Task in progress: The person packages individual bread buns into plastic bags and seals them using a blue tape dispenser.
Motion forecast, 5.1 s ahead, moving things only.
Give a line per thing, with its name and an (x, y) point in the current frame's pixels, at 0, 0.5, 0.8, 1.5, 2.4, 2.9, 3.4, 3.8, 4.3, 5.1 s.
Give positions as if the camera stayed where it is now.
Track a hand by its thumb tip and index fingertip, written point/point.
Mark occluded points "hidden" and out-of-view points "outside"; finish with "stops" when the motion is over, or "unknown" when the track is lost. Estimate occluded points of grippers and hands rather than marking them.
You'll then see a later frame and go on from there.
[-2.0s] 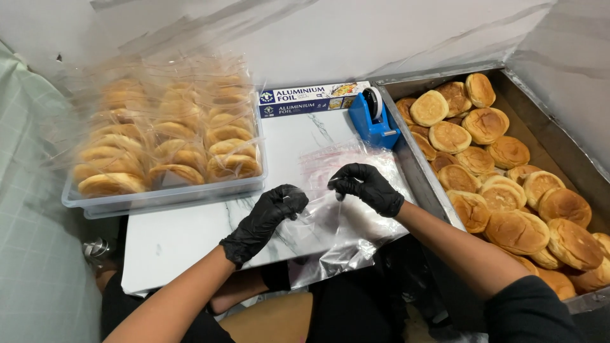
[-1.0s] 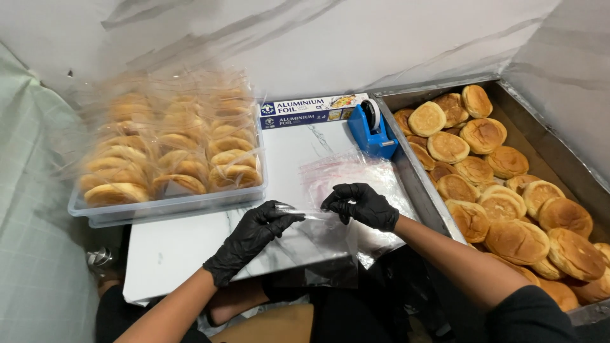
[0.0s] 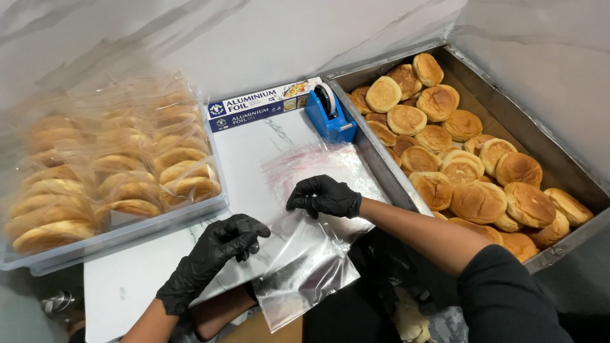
clear plastic bag: (300, 269) (274, 248) (266, 239) (273, 245) (269, 240) (264, 232) (280, 248) (282, 247) (290, 246) (293, 239)
golden bread bun: (478, 201) (478, 201) (478, 201) (478, 201) (481, 195) (456, 149) (345, 101) (273, 151) (260, 191) (266, 197)
golden bread bun: (462, 167) (462, 167) (462, 167) (475, 122) (436, 145) stops
left hand: (260, 232)/(266, 230) (241, 233)/(240, 233) (222, 235)/(228, 234) (227, 238)/(243, 233) (226, 232)/(236, 230) (225, 229)/(226, 223) (250, 230)/(253, 221) (256, 230)/(263, 224) (261, 224)/(267, 223) (253, 205)/(255, 211)
right hand: (290, 204)/(289, 206) (422, 98)/(425, 81) (478, 140)/(478, 138) (481, 129)/(496, 117) (468, 179)/(467, 172) (455, 142)/(461, 125) (350, 106)/(362, 79) (283, 138)/(280, 112) (274, 183)/(256, 154) (278, 214)/(260, 182)

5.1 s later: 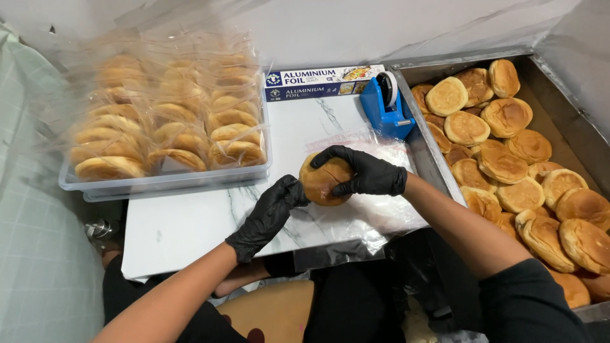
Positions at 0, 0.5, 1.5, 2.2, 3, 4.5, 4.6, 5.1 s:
clear plastic bag: (334, 227) (326, 214) (321, 151) (310, 162) (305, 163) stops
golden bread bun: (326, 179) (327, 195) (330, 137) (314, 152) (304, 157) (298, 166) (296, 166) (292, 168)
left hand: (299, 184)/(300, 191) (301, 175)/(301, 176) (303, 157)/(307, 149) (308, 164)/(300, 149) (301, 160)/(296, 141) (293, 160)/(292, 137) (292, 160)/(288, 136) (290, 161)/(285, 140)
right hand: (326, 199)/(313, 163) (324, 188)/(309, 168) (349, 128)/(351, 114) (326, 148)/(329, 129) (337, 145)/(332, 135) (328, 153)/(324, 145) (326, 156)/(320, 144) (341, 150)/(332, 141)

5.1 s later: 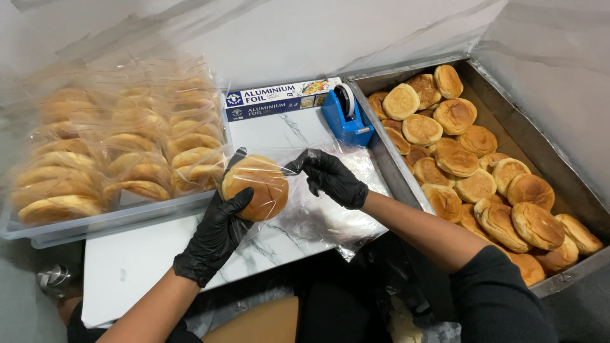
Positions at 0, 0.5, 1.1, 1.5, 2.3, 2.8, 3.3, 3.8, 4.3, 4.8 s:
clear plastic bag: (267, 183) (250, 182) (248, 181) (254, 185) (247, 163) (280, 160) (267, 177) (274, 164) (261, 191) (277, 83)
golden bread bun: (254, 188) (246, 187) (249, 186) (252, 190) (238, 176) (281, 176) (270, 192) (277, 176) (263, 203) (280, 91)
left hand: (251, 181)/(245, 160) (250, 181)/(239, 162) (257, 174)/(241, 150) (249, 174)/(238, 150) (235, 167)/(223, 147) (239, 172)/(249, 160) (235, 169)/(240, 160) (230, 169)/(237, 158) (234, 174)/(241, 168) (182, 183)/(179, 162)
right hand: (303, 164)/(293, 156) (293, 178)/(283, 160) (289, 182)/(281, 162) (288, 184)/(285, 173) (298, 185)/(276, 167) (302, 169)/(302, 153) (286, 176)/(278, 160) (306, 148)/(304, 144) (285, 176)/(288, 173) (303, 60)/(314, 67)

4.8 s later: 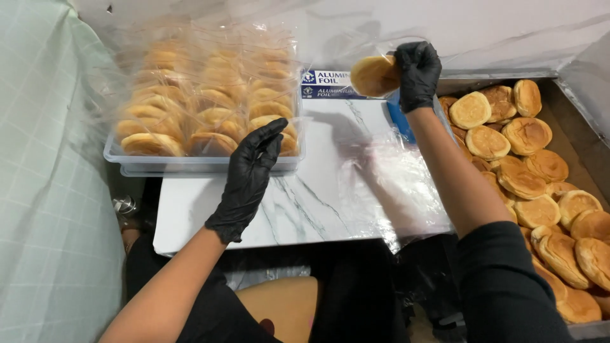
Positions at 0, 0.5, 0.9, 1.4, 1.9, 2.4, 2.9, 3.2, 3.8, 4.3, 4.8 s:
clear plastic bag: (374, 67) (328, 44) (327, 43) (324, 41) (327, 47) stops
golden bread bun: (375, 75) (326, 52) stops
clear plastic bag: hidden hidden hidden hidden hidden (396, 189) (383, 202) (364, 210) (360, 214) (370, 219) (368, 241)
left hand: (279, 142)/(281, 122) (198, 163)/(198, 138) (190, 170)/(194, 148) (212, 183)/(215, 157) (252, 195)/(260, 170) (316, 201)/(326, 181) (366, 201)/(350, 162) (351, 192)/(346, 170) (350, 181)/(346, 175) (348, 188)/(346, 173) (345, 184)/(342, 188)
right hand: (397, 49)/(408, 58) (341, 33)/(347, 32) (350, 46)/(366, 35) (340, 66)/(343, 57) (385, 154)/(380, 139) (406, 158)/(404, 144) (371, 182)/(368, 160) (382, 173)/(379, 152) (376, 181)/(375, 170) (383, 169)/(380, 162) (379, 176)/(376, 176)

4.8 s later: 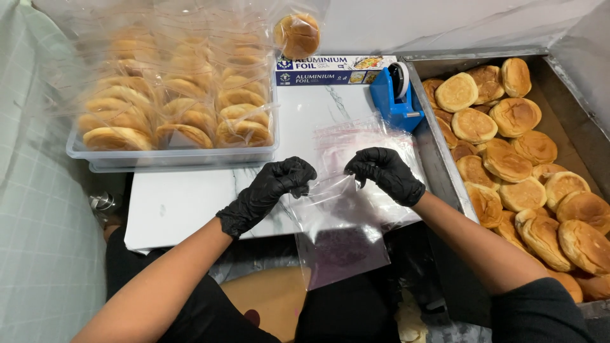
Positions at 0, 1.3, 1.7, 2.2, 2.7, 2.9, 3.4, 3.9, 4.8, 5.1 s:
golden bread bun: (507, 163) (507, 163) (507, 163) (507, 163) (507, 163) (507, 163) (507, 163) (507, 163) (507, 154) (501, 151)
clear plastic bag: (338, 231) (328, 222) (328, 216) (331, 175) (335, 172) (325, 206) (339, 233) (340, 230) (338, 208) (337, 209)
left hand: (313, 173)/(311, 177) (299, 166)/(303, 175) (303, 173)/(307, 174) (304, 184)/(302, 178) (302, 178)/(306, 164) (292, 177)/(305, 146) (317, 193)/(321, 188) (306, 185)/(306, 177) (308, 195)/(311, 187) (309, 196)/(312, 190)
right hand: (348, 163)/(347, 163) (352, 163)/(346, 168) (341, 193)/(340, 185) (354, 150)/(355, 150) (355, 156)/(354, 154) (345, 175)/(344, 174) (353, 183)/(343, 184) (369, 152)/(359, 159) (511, 163)/(525, 131) (500, 164)/(516, 126)

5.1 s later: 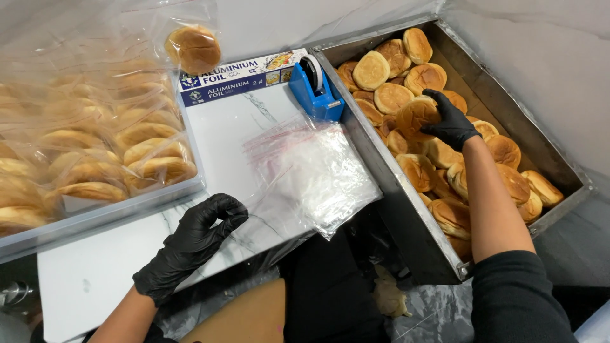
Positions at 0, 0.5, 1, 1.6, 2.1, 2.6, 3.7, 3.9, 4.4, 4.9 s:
golden bread bun: (417, 118) (418, 121) (430, 101) (405, 131) (406, 132) (405, 132) (245, 168) (253, 180) (248, 199) (244, 218)
clear plastic bag: (278, 221) (278, 221) (279, 220) (278, 221) (278, 220) (278, 217) (261, 217) (259, 220) (247, 228) (237, 237)
left hand: (246, 217)/(246, 210) (243, 216)/(245, 210) (244, 216)/(246, 209) (243, 216)/(245, 209) (243, 215)/(245, 206) (236, 205)/(240, 204) (218, 187)/(231, 191) (216, 187)/(227, 191) (217, 180)/(217, 174) (218, 182)/(222, 182)
right hand: (420, 131)/(425, 92) (420, 123)/(424, 98) (426, 111)/(431, 90) (404, 135)/(417, 107) (412, 108)/(414, 103) (403, 139)/(414, 116) (248, 158)/(230, 126) (250, 162)/(228, 135) (256, 204)/(222, 154) (250, 218)/(234, 181)

